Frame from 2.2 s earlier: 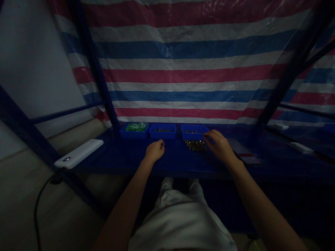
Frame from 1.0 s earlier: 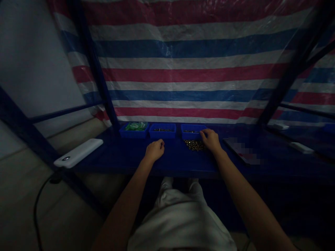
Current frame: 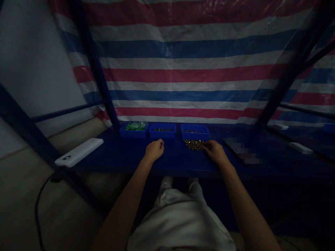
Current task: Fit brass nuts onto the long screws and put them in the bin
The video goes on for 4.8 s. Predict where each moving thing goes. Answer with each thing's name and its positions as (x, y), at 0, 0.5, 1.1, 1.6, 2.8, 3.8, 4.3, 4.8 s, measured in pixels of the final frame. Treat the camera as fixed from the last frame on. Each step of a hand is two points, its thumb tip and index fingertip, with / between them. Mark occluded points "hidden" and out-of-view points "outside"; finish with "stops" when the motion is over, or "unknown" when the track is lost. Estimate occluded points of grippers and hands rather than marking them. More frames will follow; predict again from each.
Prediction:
small brass nut: hidden (205, 147) (205, 145) (207, 127) (205, 125) hidden hidden hidden
small brass nut: hidden hidden hidden hidden hidden (204, 147) (206, 137) (198, 126)
right hand: (204, 147)/(204, 145) (205, 147)/(207, 149) (206, 145)/(208, 147) (208, 127)/(207, 128) (204, 124)/(206, 125) (205, 148)/(205, 147) (207, 139)/(206, 138) (199, 129)/(198, 127)

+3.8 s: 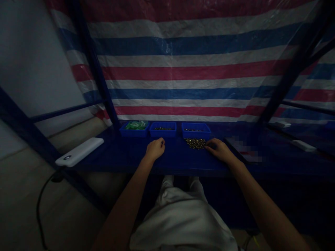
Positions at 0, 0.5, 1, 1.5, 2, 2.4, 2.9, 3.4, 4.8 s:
small brass nut: (205, 146) (208, 136) (199, 125) (217, 119) hidden hidden hidden hidden hidden
small brass nut: hidden hidden hidden hidden hidden hidden hidden (205, 141) (200, 125)
right hand: (207, 147)/(206, 146) (208, 137)/(207, 136) (200, 127)/(199, 126) (221, 115)/(221, 118) (285, 90)/(295, 84) (214, 115)/(216, 113) (205, 138)/(204, 138) (206, 142)/(205, 143) (201, 126)/(200, 124)

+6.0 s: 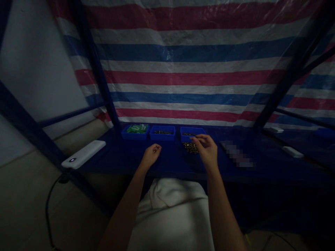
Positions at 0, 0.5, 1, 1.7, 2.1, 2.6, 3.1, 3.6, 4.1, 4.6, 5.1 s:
small brass nut: (192, 138) (210, 122) (204, 133) hidden hidden hidden hidden hidden hidden hidden hidden
small brass nut: hidden hidden hidden hidden hidden (202, 146) (205, 137) (193, 138) (197, 139) (206, 144) hidden
right hand: (195, 139)/(197, 138) (209, 125)/(210, 123) (204, 134)/(204, 133) (204, 144)/(202, 144) (204, 146)/(201, 145) (204, 146)/(204, 147) (205, 138)/(205, 137) (196, 136)/(196, 138) (198, 141)/(199, 139) (210, 128)/(210, 125) (196, 130)/(196, 128)

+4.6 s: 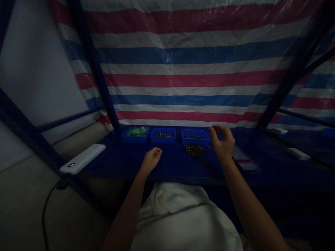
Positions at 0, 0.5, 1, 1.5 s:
right hand: (212, 131)/(213, 128) (198, 133)/(198, 131) (211, 144)/(210, 143) (209, 146)/(209, 147)

